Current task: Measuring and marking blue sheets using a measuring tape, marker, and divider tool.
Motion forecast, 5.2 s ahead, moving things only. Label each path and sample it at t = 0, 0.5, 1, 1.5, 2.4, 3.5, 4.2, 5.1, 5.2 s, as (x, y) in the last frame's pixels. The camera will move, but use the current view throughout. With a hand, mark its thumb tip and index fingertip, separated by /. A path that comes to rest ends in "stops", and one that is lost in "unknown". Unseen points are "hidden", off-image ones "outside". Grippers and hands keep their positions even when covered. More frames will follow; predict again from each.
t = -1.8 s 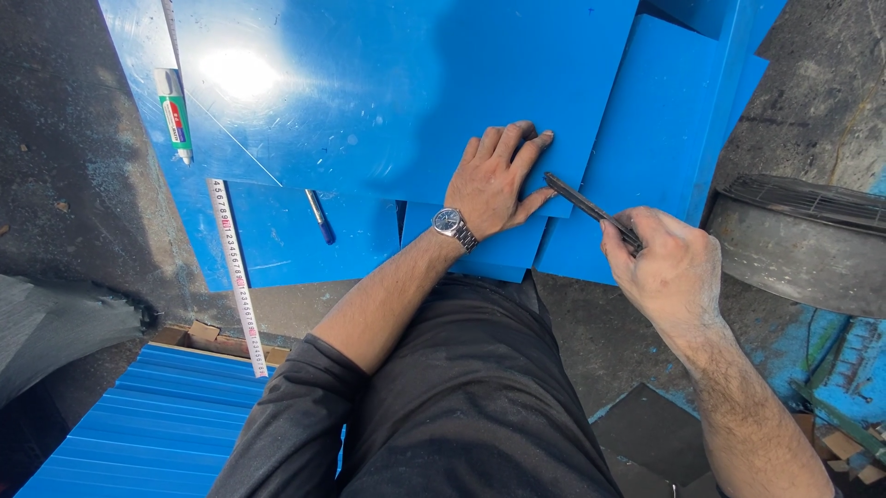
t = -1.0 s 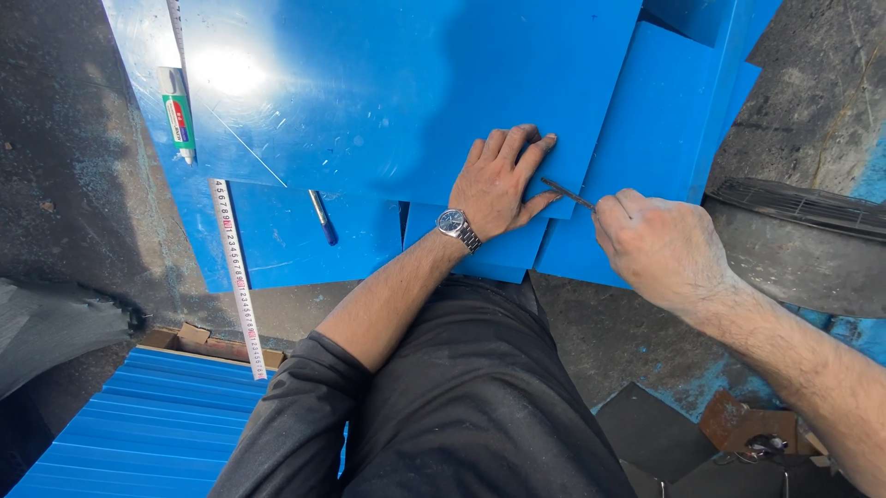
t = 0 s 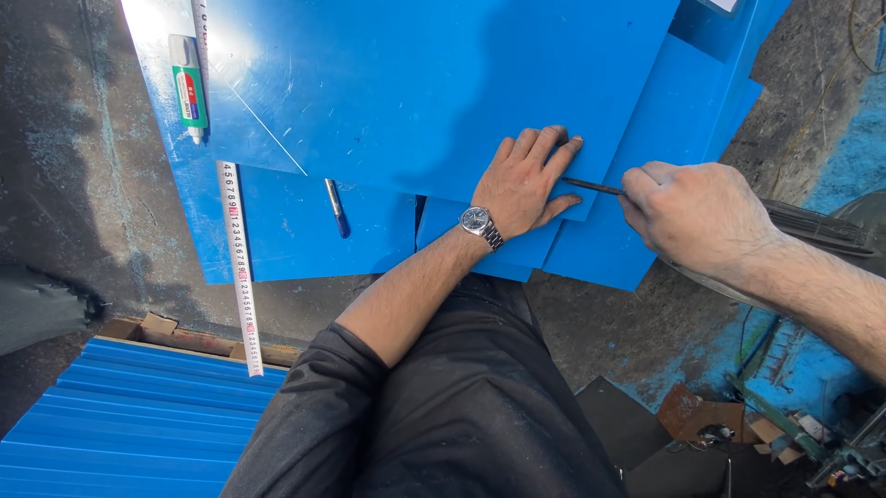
right hand: (631, 198)/(654, 202) (638, 216)/(644, 215) (623, 216)/(633, 218) (638, 193)/(665, 195) (634, 211)/(641, 208) (651, 207)/(664, 225) (669, 241)/(638, 194) (660, 226)/(639, 201) (661, 227)/(645, 206)

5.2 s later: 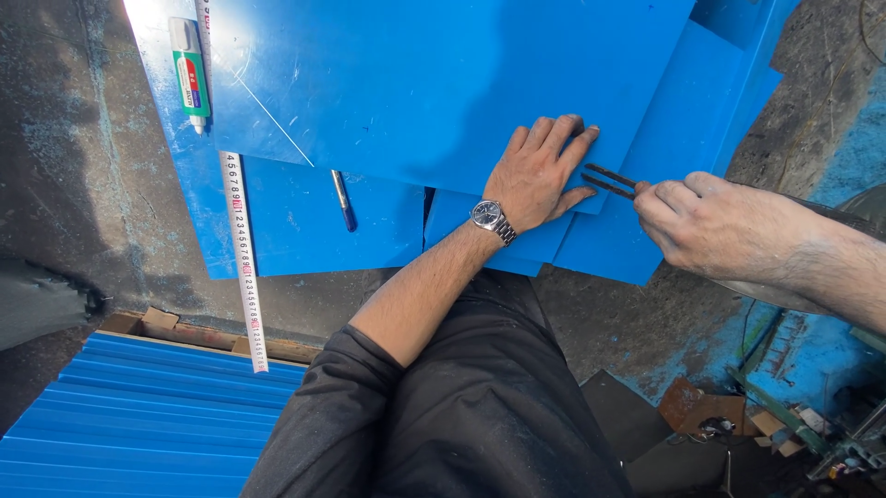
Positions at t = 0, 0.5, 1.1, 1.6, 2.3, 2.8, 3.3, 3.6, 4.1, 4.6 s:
metal divider tool: (627, 188) (626, 199) (625, 200) (629, 196) (637, 198) (641, 189) (668, 189) (734, 163) outside (688, 25)
blue sheet with white diagonal line: (444, 55) (445, 59) (446, 57) (442, 57) (442, 55) (448, 56) (451, 58) (464, 60) (475, 78) (462, 80)
left hand: (593, 190)/(590, 127) (594, 189)/(592, 125) (589, 187)/(592, 124) (588, 186)/(592, 124) (588, 184)/(594, 120) (599, 184)/(598, 121) (593, 189)/(597, 126) (594, 206)/(597, 117) (560, 228)/(589, 127) (560, 230)/(588, 137)
right hand: (680, 217)/(664, 195) (664, 234)/(665, 229) (640, 214)/(641, 218) (651, 196)/(645, 199) (659, 206)/(652, 214) (657, 206)/(668, 199) (706, 231)/(700, 192) (729, 201)/(736, 170) (694, 53)/(679, 49) (679, 67)/(673, 60)

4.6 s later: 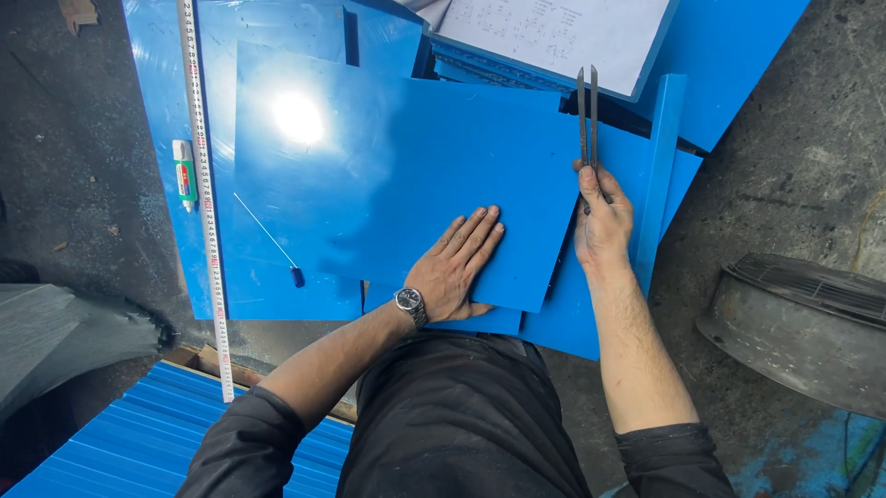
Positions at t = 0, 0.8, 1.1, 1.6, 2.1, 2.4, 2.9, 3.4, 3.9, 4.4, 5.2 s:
metal divider tool: (588, 138) (593, 166) (568, 173) (557, 168) (555, 166) (555, 164) (551, 160) (536, 154) (527, 153) (553, 145) (541, 162)
blue sheet with white diagonal line: (395, 183) (359, 162) (355, 161) (357, 163) (356, 164) (357, 165) (358, 165) (360, 168) stops
left hand: (492, 308)/(502, 228) (519, 168)/(503, 92) (522, 165)/(504, 93) (526, 154)/(502, 93) (526, 155)/(503, 95) (528, 154)/(504, 96) (531, 155)/(507, 95) (533, 159)/(509, 97) stops
right hand: (583, 172)/(584, 165) (594, 202)/(595, 187) (577, 188)/(591, 187) (569, 177)/(580, 173) (566, 175)/(579, 173) (567, 174)/(580, 171) (560, 166)/(578, 174) (561, 160)/(571, 168) (549, 163)/(560, 166) (566, 143)/(591, 140) (562, 173)/(572, 173)

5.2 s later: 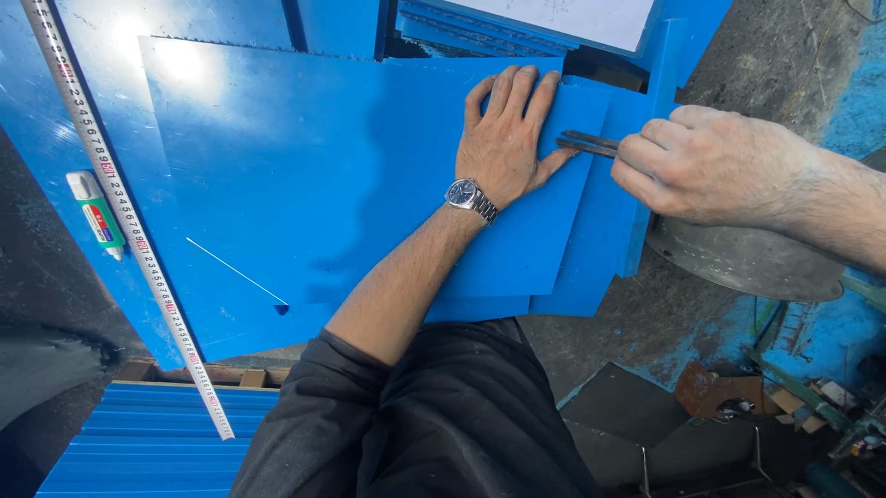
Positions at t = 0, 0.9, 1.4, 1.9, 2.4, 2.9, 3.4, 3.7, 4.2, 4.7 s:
metal divider tool: (609, 148) (631, 142) (631, 153) (617, 147) (617, 144) (619, 159) (617, 159) (626, 159) (629, 167) (638, 157)
left hand: (582, 143)/(551, 73) (585, 143)/(556, 71) (586, 146)/(557, 73) (585, 145)/(556, 72) (586, 144)/(558, 71) (583, 147)/(559, 72) (581, 173)/(563, 73) stops
right hand: (637, 160)/(650, 160) (661, 138)/(685, 143) (663, 201)/(647, 139) (681, 164)/(635, 142) (676, 165)/(643, 143) (643, 176)/(668, 179) (632, 169)/(637, 164) (652, 158)/(645, 159) (650, 175)/(643, 169) (666, 170)/(672, 158)

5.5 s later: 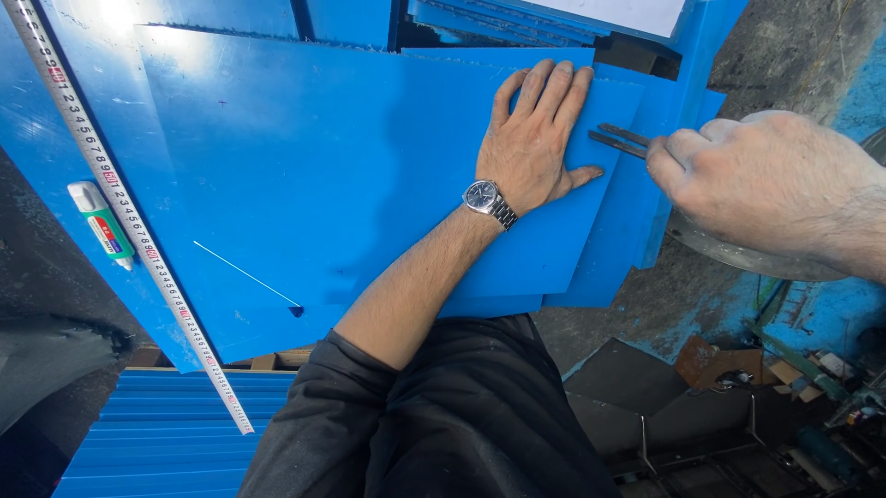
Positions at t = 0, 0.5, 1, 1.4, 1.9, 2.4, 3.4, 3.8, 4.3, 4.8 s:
metal divider tool: (640, 145) (638, 141) (637, 146) (646, 166) (650, 153) (664, 166) (676, 3) (680, 17) (645, 174) (514, 316)
blue sheet with white diagonal line: (393, 173) (392, 170) (389, 163) (389, 161) (387, 160) (392, 161) (412, 139) (411, 125) (421, 170) (456, 210)
left hand: (600, 166)/(584, 67) (602, 164)/(584, 67) (599, 170)/(588, 70) (599, 172)/(588, 69) (598, 167)/(588, 65) (601, 166)/(589, 62) (370, 266)/(327, 267) (377, 233)/(336, 232) (351, 258)/(329, 234) (357, 209)/(347, 162)
right hand: (701, 165)/(695, 144) (704, 164)/(664, 140) (699, 176)/(663, 144) (688, 198)/(686, 175) (673, 147)/(666, 154) (698, 167)/(687, 169) (668, 37)/(634, 53) (662, 30)/(650, 45) (631, 184)/(627, 193) (502, 331)/(505, 335)

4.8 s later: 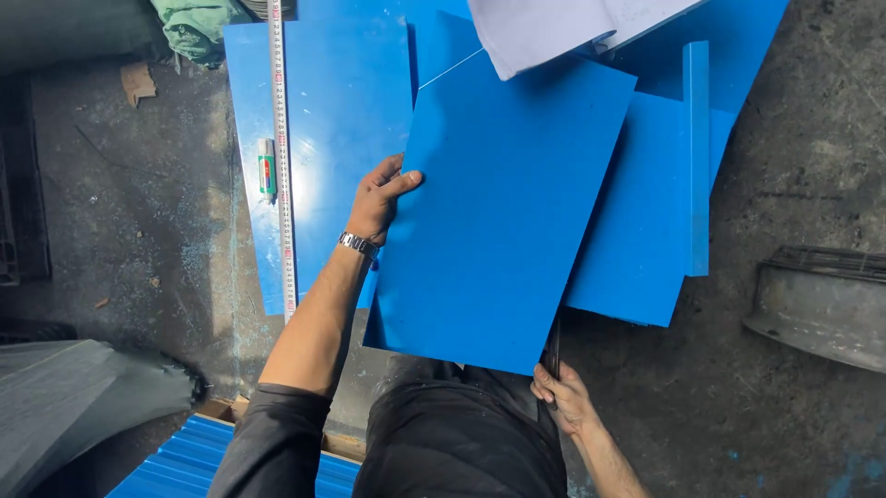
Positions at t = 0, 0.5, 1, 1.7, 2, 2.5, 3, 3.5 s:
metal divider tool: (552, 353) (500, 378) (617, 286) (650, 158) (633, 266) (621, 313) (619, 315) (612, 302)
blue sheet with white diagonal line: (496, 214) (490, 223) (480, 219) (477, 224) (449, 254) (474, 216) (476, 210) (470, 196)
left hand: (417, 179)/(417, 157) (433, 156)/(424, 144) (353, 259)/(337, 245) (323, 288)/(331, 297) (275, 283)/(279, 289) (316, 144)/(306, 158) (331, 128)/(330, 140) (324, 116)/(325, 126)
right hand: (539, 367)/(542, 374) (477, 387)/(482, 393) (592, 289)/(591, 293) (639, 147)/(638, 169) (626, 253)/(634, 272) (620, 301)/(615, 309) (618, 303)/(604, 307) (609, 290)/(606, 304)

